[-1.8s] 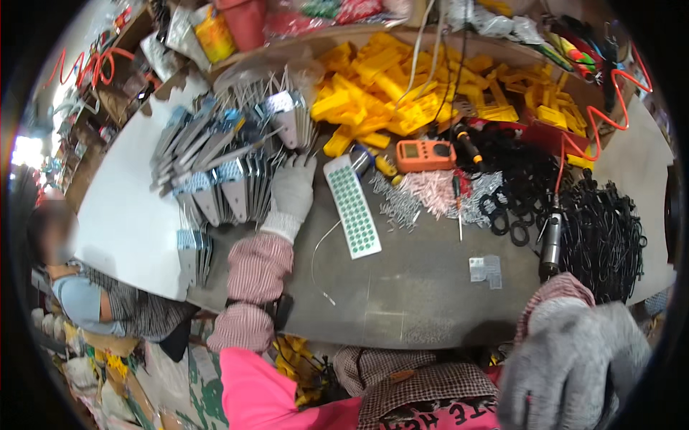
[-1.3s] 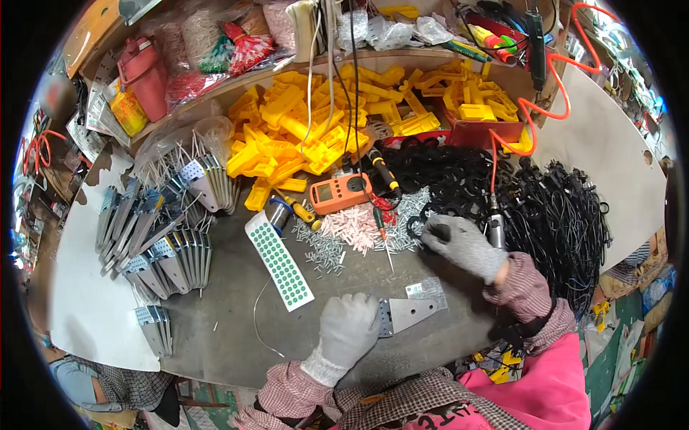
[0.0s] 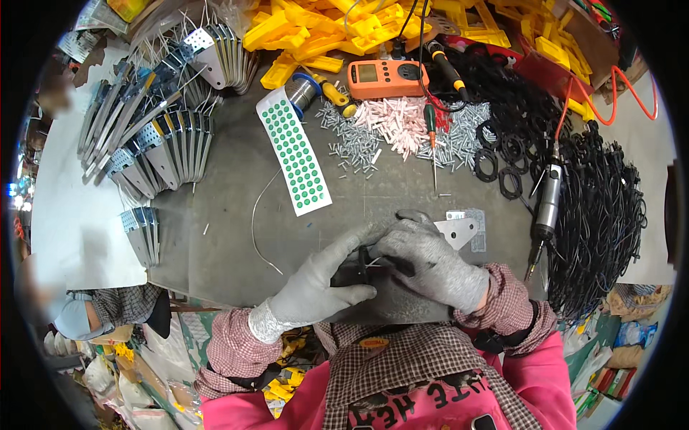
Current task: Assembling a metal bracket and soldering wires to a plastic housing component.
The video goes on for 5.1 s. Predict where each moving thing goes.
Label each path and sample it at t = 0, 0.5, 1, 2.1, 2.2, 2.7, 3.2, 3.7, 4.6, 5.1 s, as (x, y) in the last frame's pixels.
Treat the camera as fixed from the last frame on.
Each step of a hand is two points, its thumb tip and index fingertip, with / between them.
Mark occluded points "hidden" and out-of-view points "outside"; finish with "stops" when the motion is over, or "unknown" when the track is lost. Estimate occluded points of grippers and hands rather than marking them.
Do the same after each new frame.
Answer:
perforated tapered metal bracket: (439, 234) (433, 241) (422, 246) (423, 247) (423, 246) (424, 244) (420, 246) (453, 236) (423, 244) (431, 233)
yellow T-shaped plastic housing: hidden hidden hidden (369, 270) (369, 269) (360, 276) (364, 282) (377, 288) (380, 289) (386, 294)
black plastic spacer ring: (354, 268) (393, 259) (396, 261) hidden hidden (387, 260) hidden hidden hidden hidden
left hand: (364, 295)/(368, 221) (395, 277)/(408, 220) (406, 282)/(398, 219) (372, 309)/(387, 244) (372, 309)/(387, 244) (359, 307)/(387, 243) (361, 313)/(395, 255) (378, 318)/(402, 259) (379, 313)/(403, 244) (389, 317)/(409, 248)
right hand: (388, 270)/(375, 257) (480, 164)/(473, 159) (321, 10)/(330, 2) (475, 174)/(474, 165) (474, 176)/(473, 168) (464, 170)/(474, 159) (444, 220)/(444, 212) (405, 263)/(397, 231) (443, 244)/(442, 232) (413, 281)/(407, 269)

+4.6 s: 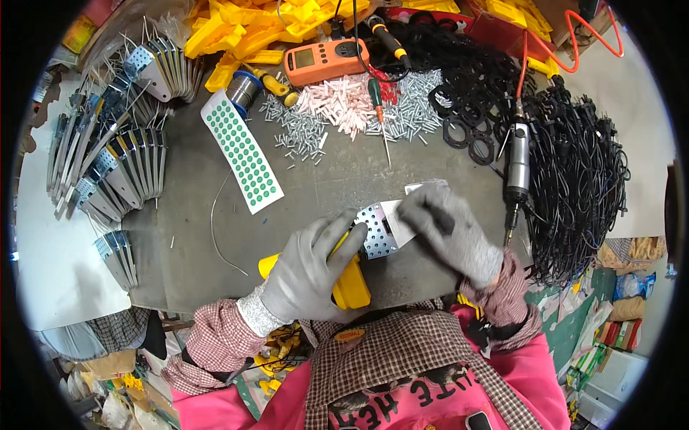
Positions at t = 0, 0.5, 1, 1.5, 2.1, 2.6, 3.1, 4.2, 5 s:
perforated tapered metal bracket: (388, 226) (395, 213) (391, 223) (396, 224) (392, 225) (388, 217) (391, 219) (341, 239) (348, 233)
yellow T-shaped plastic housing: (348, 278) (354, 283) (352, 280) (355, 283) (356, 288) (355, 287) (357, 285) (394, 252) (395, 244)
silver pneumatic screwdriver: (518, 161) (518, 161) (522, 149) (460, 191) (458, 192) (463, 204) (462, 212) (501, 137) (501, 137)
left hand: (353, 303)/(363, 229) (364, 305)/(370, 232) (357, 306)/(369, 250) (360, 309)/(373, 250) (361, 310)/(375, 253) (359, 308)/(366, 246) (360, 306)/(364, 236) (316, 145)/(305, 136) (326, 213)/(334, 209)
right hand: (407, 223)/(404, 212) (382, 266)/(373, 255) (516, 178)/(535, 149) (480, 170)/(466, 150) (482, 167)/(462, 150) (484, 182)/(474, 162) (482, 186)/(476, 173) (420, 253)/(381, 254) (606, 140)/(601, 140)

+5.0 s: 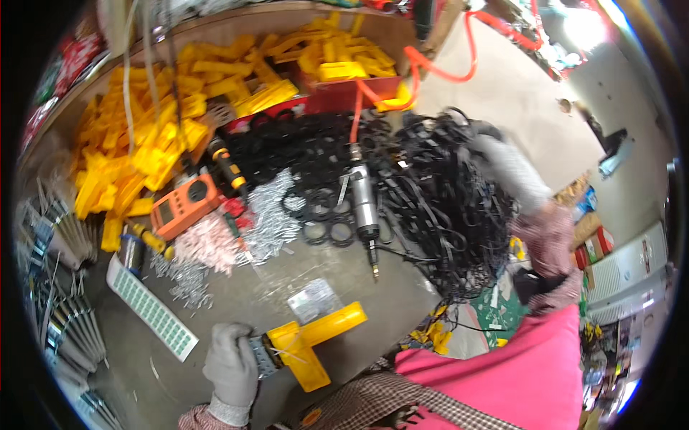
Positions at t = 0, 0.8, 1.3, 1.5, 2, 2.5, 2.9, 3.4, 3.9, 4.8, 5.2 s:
perforated tapered metal bracket: (258, 355) (247, 380) (236, 386) stops
yellow T-shaped plastic housing: (304, 344) (290, 367) stops
black plastic spacer ring: (272, 350) (259, 376) stops
black power cord: (458, 161) (328, 244) (320, 236) (325, 235) (322, 236) (322, 235) (327, 233) stops
sheet of green dot stickers: (150, 310) (150, 310) (150, 310) (150, 310) (150, 310) (150, 310) (150, 310) (134, 302) (144, 321) (120, 341) (120, 341)
blue solder wire spool: (131, 254) (131, 254) (131, 254) (131, 254) (131, 254) (131, 254) (131, 254) (127, 256) (121, 255) (102, 254) (102, 254)
yellow and black screwdriver: (153, 242) (153, 242) (153, 242) (153, 242) (153, 242) (153, 242) (153, 242) (144, 236) (136, 234) (130, 270) (130, 270)
small white insulating sleeve: hidden hidden (243, 300) (254, 303) (278, 310) (256, 295) (260, 291) (257, 304) (265, 305) (268, 315) (266, 319)
left hand: (238, 340)/(241, 336) (233, 363)/(232, 358) (241, 304)/(235, 283) (225, 305)/(219, 285) (247, 316)/(244, 298) (217, 264)/(222, 250) (207, 238)/(200, 236) (185, 263)/(179, 247) (164, 272)/(166, 255) (198, 258)/(190, 228) (234, 266)/(204, 232)
right hand: (469, 147)/(464, 149) (370, 348)/(351, 348) (276, 307)/(262, 293) (273, 302)/(260, 286) (275, 310)/(267, 305) (273, 279)/(266, 278) (273, 282)/(266, 284) (276, 300)/(265, 298) (277, 302)/(269, 299) (283, 308)/(273, 309) (284, 313)/(272, 315)

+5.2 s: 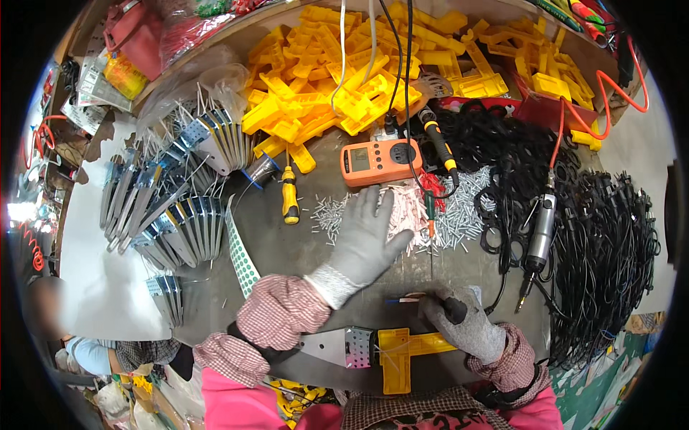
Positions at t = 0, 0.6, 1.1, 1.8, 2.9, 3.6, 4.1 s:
black power cord: (505, 245) (508, 246) (505, 246) (506, 253) (506, 254) (517, 229) (513, 233)
small white insulating sleeve: hidden hidden hidden (378, 280) (415, 289) hidden hidden
left hand: (402, 236)/(387, 192) (381, 235)/(365, 195) (400, 222)/(393, 187) (374, 284)/(378, 277) (408, 294)/(409, 281) (431, 218)/(442, 202) (419, 208)/(445, 193)
right hand: (430, 303)/(416, 299) (420, 314)/(411, 300) (428, 291)/(419, 277) (419, 301)/(418, 293) (422, 317)/(420, 287) (486, 389)/(486, 393) (476, 392)/(483, 391)

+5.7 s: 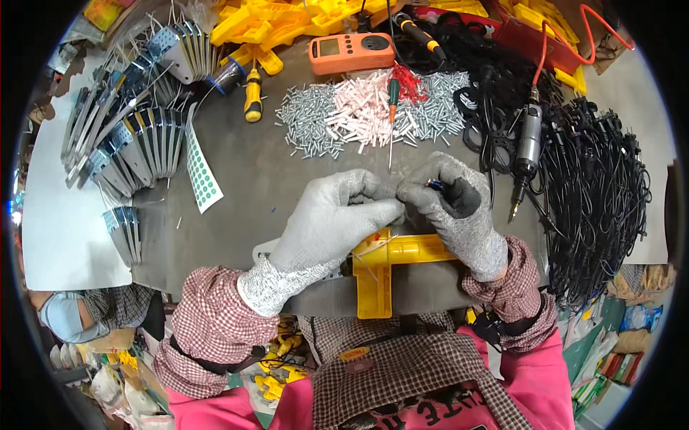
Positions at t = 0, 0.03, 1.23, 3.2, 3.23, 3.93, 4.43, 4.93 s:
perforated tapered metal bracket: (267, 252) (267, 252) (290, 248) (291, 230) stops
yellow T-shaped plastic housing: (379, 258) (379, 258) (378, 269) (386, 274) stops
black power cord: (490, 156) (488, 158) (487, 174) (483, 163) (481, 162) (472, 169) (486, 167) (490, 166)
left hand: (389, 207)/(387, 205) (389, 209)/(387, 207) (358, 290)/(361, 287) (374, 234)/(380, 222) (373, 236)/(381, 226) (389, 234)/(401, 183) (376, 242)/(410, 204) (367, 225)/(393, 185)
right hand: (403, 194)/(409, 190) (401, 196)/(408, 193) (389, 289)/(393, 265) (404, 230)/(400, 214) (401, 231)/(396, 216) (407, 241)/(409, 234) (400, 233)/(404, 225) (397, 234)/(392, 210)

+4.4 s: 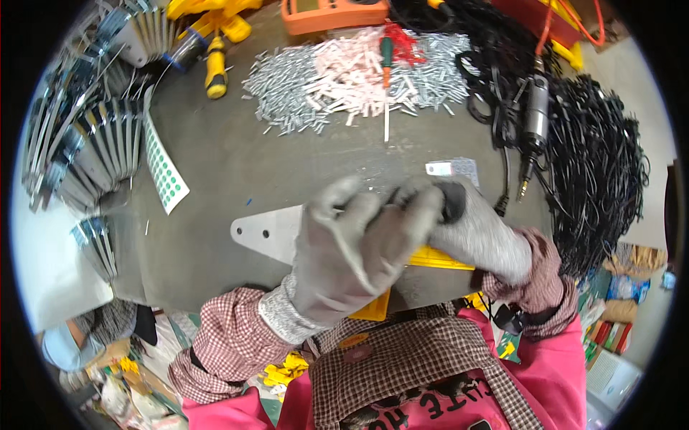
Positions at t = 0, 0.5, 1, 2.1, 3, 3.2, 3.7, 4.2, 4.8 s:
left hand: (378, 233)/(421, 189) (367, 213)/(399, 166) (364, 223)/(401, 183) (372, 244)/(379, 226) (383, 236)/(380, 221) (366, 241)/(383, 238) (392, 241)/(390, 209) (379, 243)/(396, 209) (369, 230)/(377, 209)
right hand: (404, 220)/(407, 208) (403, 222)/(396, 194) (405, 220)/(403, 200) (422, 240)/(410, 220) (406, 231)/(393, 213) (399, 235)/(383, 214) (405, 235)/(405, 222) (403, 236)/(395, 206) (405, 222)/(402, 206)

